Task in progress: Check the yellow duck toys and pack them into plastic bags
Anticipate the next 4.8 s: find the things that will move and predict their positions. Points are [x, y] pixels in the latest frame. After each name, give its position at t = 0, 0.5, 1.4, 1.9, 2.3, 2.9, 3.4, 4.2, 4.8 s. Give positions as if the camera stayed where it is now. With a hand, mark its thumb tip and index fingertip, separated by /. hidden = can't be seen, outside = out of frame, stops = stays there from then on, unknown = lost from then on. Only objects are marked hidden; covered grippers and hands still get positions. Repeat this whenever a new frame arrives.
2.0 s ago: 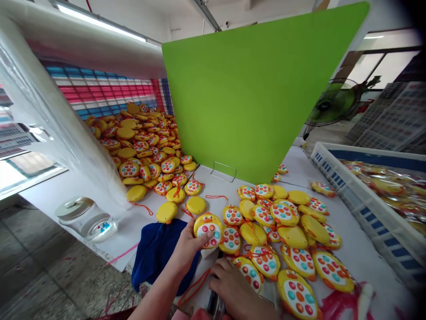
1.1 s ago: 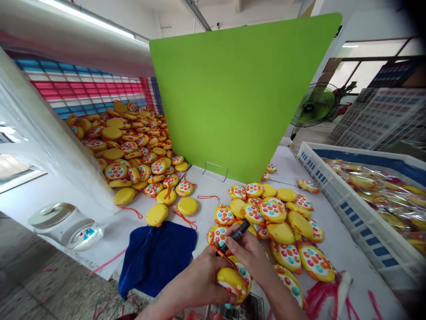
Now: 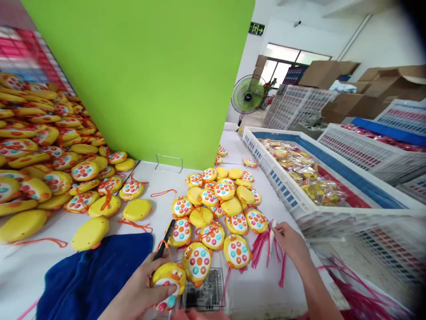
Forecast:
yellow duck pop toy: [168, 284] [163, 274] [206, 261] [216, 291] [184, 253] stops
black marker pen: [164, 241] [154, 240] stops
white marker pen: [272, 235] [260, 237] [218, 244] [214, 243] [229, 216] [216, 232] [213, 233] stops
left hand: [177, 285]/[178, 269] [171, 277]/[174, 256] [205, 271]/[210, 255] outside/[218, 289] [187, 247]/[191, 231] [191, 250]/[186, 230] stops

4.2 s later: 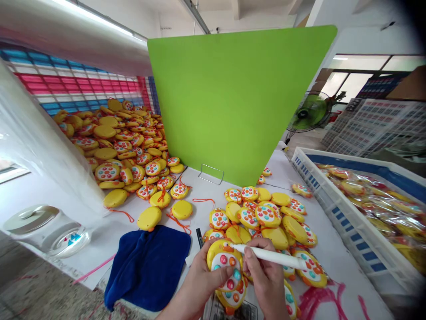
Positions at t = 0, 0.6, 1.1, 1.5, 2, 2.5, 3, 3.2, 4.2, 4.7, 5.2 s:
yellow duck pop toy: [225, 265] [225, 264] [225, 265] [225, 263] [235, 263] [251, 247] [299, 253] [295, 253] [243, 253] [162, 258] [165, 253]
white marker pen: [268, 255] [268, 255] [272, 258] [259, 261] [261, 258] [275, 239] hidden hidden [255, 231] [187, 253] [197, 258]
white marker cap: hidden hidden hidden hidden hidden hidden [222, 260] [222, 258] [185, 243] hidden hidden
left hand: [235, 267]/[226, 243] [235, 268]/[226, 243] [235, 267]/[226, 243] [233, 261]/[226, 237] [241, 266]/[239, 242] [225, 252]/[220, 229] [233, 262]/[234, 254] [230, 261]/[232, 273] [192, 244]/[192, 257] [167, 265]/[160, 249] [169, 267]/[168, 251]
right hand: [248, 249]/[249, 251] [248, 249]/[248, 251] [251, 248]/[250, 250] [244, 247]/[245, 233] [250, 246]/[252, 230] [265, 228]/[266, 218] [277, 229]/[284, 233] [270, 229]/[275, 231] [251, 223]/[243, 220] [185, 246]/[182, 236] [196, 249]/[193, 238]

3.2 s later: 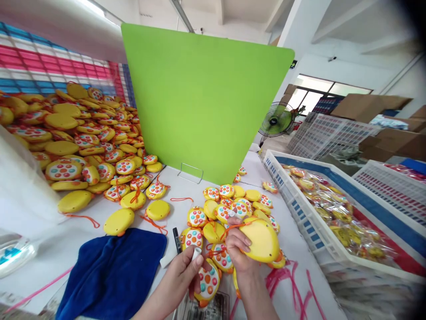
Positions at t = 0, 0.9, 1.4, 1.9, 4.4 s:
yellow duck pop toy: [260, 241] [218, 246] [135, 263] [139, 258] [199, 219]
white marker pen: hidden [228, 224] [163, 252] [174, 256] [191, 244]
white marker cap: [196, 254] [158, 244] hidden hidden hidden
left hand: [204, 256]/[206, 267] [166, 245]/[166, 257] [139, 270]/[130, 254] [141, 273]/[140, 255] [164, 261]/[168, 264]
right hand: [241, 222]/[245, 224] [225, 218]/[218, 216] [158, 247]/[156, 237] [171, 249]/[168, 238] [176, 247]/[172, 248]

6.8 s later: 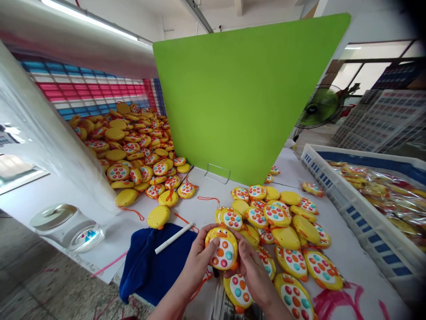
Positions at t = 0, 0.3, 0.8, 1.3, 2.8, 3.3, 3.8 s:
yellow duck pop toy: [222, 249] [223, 246] [221, 250] [219, 252] [227, 252] [225, 250] [249, 232]
left hand: [218, 236]/[218, 226] [221, 241]/[219, 229] [217, 238]/[217, 225] [219, 242]/[218, 228] [220, 267]/[221, 229] [222, 252]/[220, 227] [209, 235]/[203, 211]

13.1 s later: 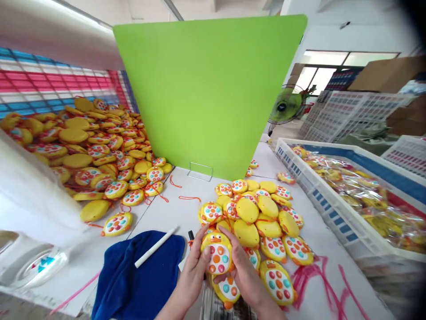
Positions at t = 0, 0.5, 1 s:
yellow duck pop toy: [217, 253] [224, 246] [270, 212]
left hand: [209, 246]/[208, 226] [211, 240]/[206, 219] [140, 216]/[130, 208]

